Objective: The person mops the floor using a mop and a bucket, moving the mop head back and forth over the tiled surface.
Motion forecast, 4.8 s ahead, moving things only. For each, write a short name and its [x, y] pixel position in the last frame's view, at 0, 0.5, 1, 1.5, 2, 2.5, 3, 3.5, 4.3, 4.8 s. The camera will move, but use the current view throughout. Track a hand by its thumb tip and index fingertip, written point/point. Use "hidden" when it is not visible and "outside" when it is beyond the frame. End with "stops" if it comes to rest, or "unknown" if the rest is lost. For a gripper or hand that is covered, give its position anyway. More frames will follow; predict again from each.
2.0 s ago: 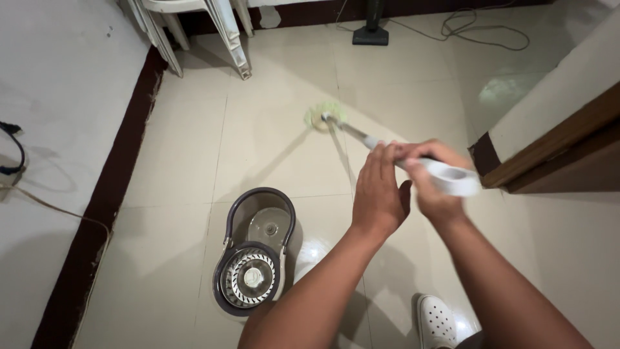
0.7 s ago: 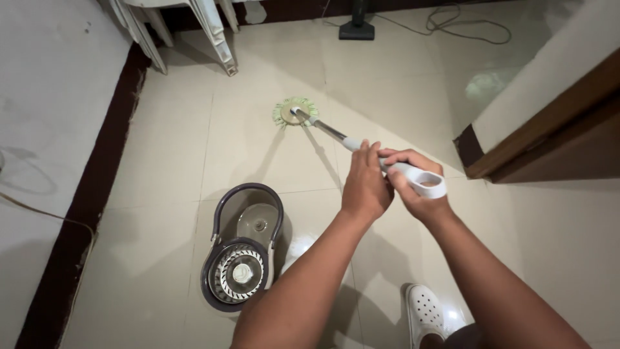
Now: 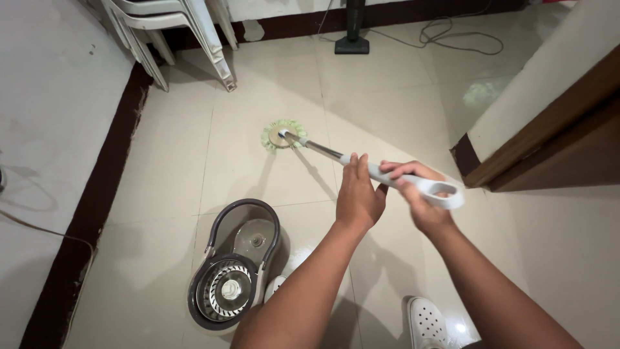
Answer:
spin mop with green head and grey handle: [346, 160] [394, 181] [365, 167] [391, 176] [416, 178] [361, 161] [370, 173] [362, 160] [374, 160] [356, 138]
left hand: [384, 186]/[362, 156] [420, 204]/[408, 168] [415, 195]/[395, 150] [429, 214]/[409, 165] [455, 232]/[434, 170] [399, 197]/[365, 156] [408, 202]/[382, 154] [399, 188]/[389, 165] [405, 192]/[388, 154] [399, 199]/[377, 156]
right hand: [402, 179]/[395, 178] [587, 171]/[549, 190] [450, 170]/[442, 171] [525, 172]/[516, 183] [571, 158]/[551, 171] [413, 179]/[413, 181] [450, 183]/[451, 190] [423, 198]/[415, 206] [489, 173]/[466, 178] [397, 165]/[394, 165]

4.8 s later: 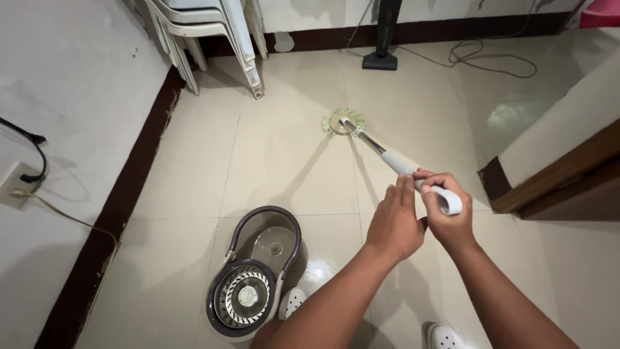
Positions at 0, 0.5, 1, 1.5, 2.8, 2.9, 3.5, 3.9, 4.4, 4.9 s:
spin mop with green head and grey handle: [387, 155] [405, 177] [394, 159] [405, 167] [388, 162] [391, 165] [374, 163] [382, 176] [361, 169] [354, 173]
left hand: [427, 219]/[406, 175] [437, 217]/[416, 172] [434, 217]/[413, 168] [446, 220]/[426, 172] [435, 200]/[419, 164] [437, 201]/[420, 164] [422, 194]/[410, 165] [419, 193]/[396, 167] [417, 203]/[407, 168] [410, 204]/[386, 169]
right hand: [428, 185]/[425, 184] [541, 199]/[518, 206] [472, 175]/[477, 178] [547, 204]/[493, 209] [500, 181]/[482, 206] [505, 184]/[487, 212] [476, 189]/[473, 209] [566, 209]/[538, 220] [482, 179]/[463, 203] [467, 190]/[445, 210]

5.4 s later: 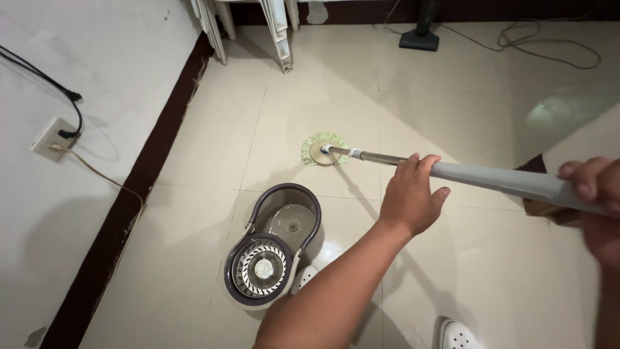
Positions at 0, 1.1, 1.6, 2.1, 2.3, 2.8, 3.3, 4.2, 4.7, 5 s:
spin mop with green head and grey handle: [411, 164] [367, 143] [368, 141] [342, 136] [369, 151] [324, 144] [340, 149] [378, 154] [374, 156] [385, 164]
left hand: [446, 190]/[432, 157] [436, 183]/[412, 144] [432, 180]/[411, 138] [395, 177]/[377, 140] [404, 182]/[385, 144] [392, 195]/[377, 152] [395, 184]/[367, 140] [410, 191]/[390, 143] [409, 190]/[391, 145] [417, 197]/[398, 152]
right hand: [619, 204]/[608, 222] [480, 165]/[453, 179] [481, 173]/[453, 187] [436, 157]/[416, 176] [513, 157]/[500, 171] [417, 167]/[395, 178] [496, 161]/[453, 187] [586, 150]/[534, 161] [544, 144]/[504, 158] [589, 149]/[542, 161]

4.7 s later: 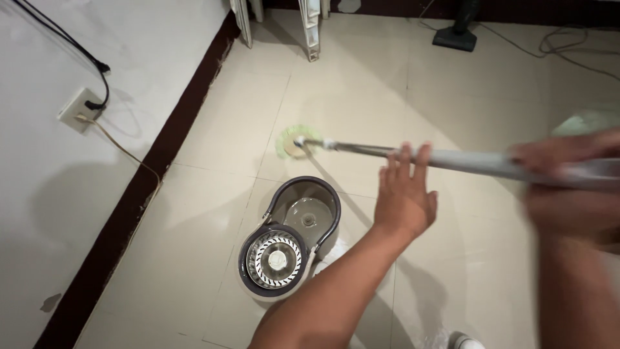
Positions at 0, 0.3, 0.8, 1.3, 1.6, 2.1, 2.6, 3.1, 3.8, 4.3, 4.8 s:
spin mop with green head and grey handle: [403, 155] [415, 165] [382, 155] [389, 160] [369, 160] [398, 170] [389, 170] [420, 181] [348, 147] [321, 137] [290, 119]
left hand: [435, 195]/[422, 146] [444, 204]/[429, 154] [431, 188]/[410, 143] [448, 189]/[417, 147] [434, 183]/[409, 143] [466, 183]/[455, 157] [465, 178]/[451, 162] [506, 180]/[490, 184] [396, 168]/[369, 145] [368, 168]/[347, 142] [319, 143]/[302, 131]
right hand: [607, 163]/[553, 173] outside/[599, 182] [553, 157]/[509, 170] [609, 154]/[552, 168] [578, 146]/[523, 162] outside/[598, 169] outside/[597, 174] outside [419, 200]/[412, 197] [374, 176]/[365, 180] [335, 167]/[334, 135]

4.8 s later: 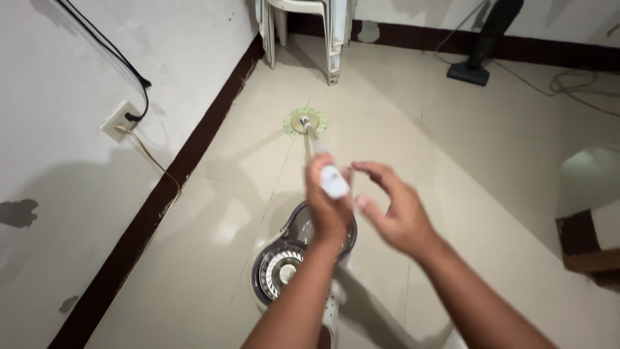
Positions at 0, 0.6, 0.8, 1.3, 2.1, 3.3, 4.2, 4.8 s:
spin mop with green head and grey handle: [319, 148] [272, 171] [273, 181] [280, 164] [265, 174] [272, 159] [269, 181] [290, 181]
left hand: [344, 172]/[329, 160] [236, 219]/[223, 194] [240, 240]/[233, 214] [260, 204]/[255, 188] [241, 218]/[239, 206] [252, 200]/[251, 192] [276, 231]/[264, 217] [334, 232]/[303, 217]
right hand: [362, 197]/[361, 166] [358, 184]/[356, 170] [347, 191]/[343, 178] [347, 192]/[345, 181] [353, 190]/[351, 180] [361, 191]/[359, 181] [323, 214]/[318, 189] [316, 226]/[305, 198]

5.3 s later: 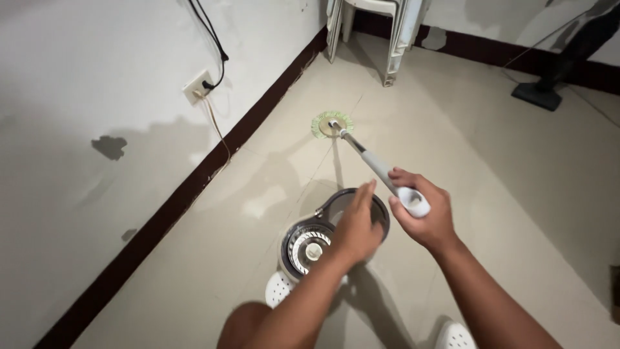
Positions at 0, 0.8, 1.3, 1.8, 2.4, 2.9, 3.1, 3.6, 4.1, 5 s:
spin mop with green head and grey handle: [367, 155] [378, 162] [393, 171] [386, 156] [391, 147] [383, 165] [368, 157] [379, 160] [417, 178] [408, 177]
left hand: [379, 221]/[371, 179] [404, 193]/[387, 154] [434, 198]/[415, 161] [415, 210]/[403, 170] [400, 188]/[380, 148] [418, 206]/[404, 167] [410, 197]/[397, 158] [421, 200]/[405, 158] [416, 211]/[409, 172] [412, 214]/[400, 172]
right hand: [391, 195]/[395, 181] [418, 184]/[417, 188] [530, 190]/[509, 212] [523, 187]/[499, 210] [538, 177]/[516, 200] [513, 175]/[485, 192] [459, 174]/[440, 189] [513, 167]/[487, 189] outside/[591, 178] unknown

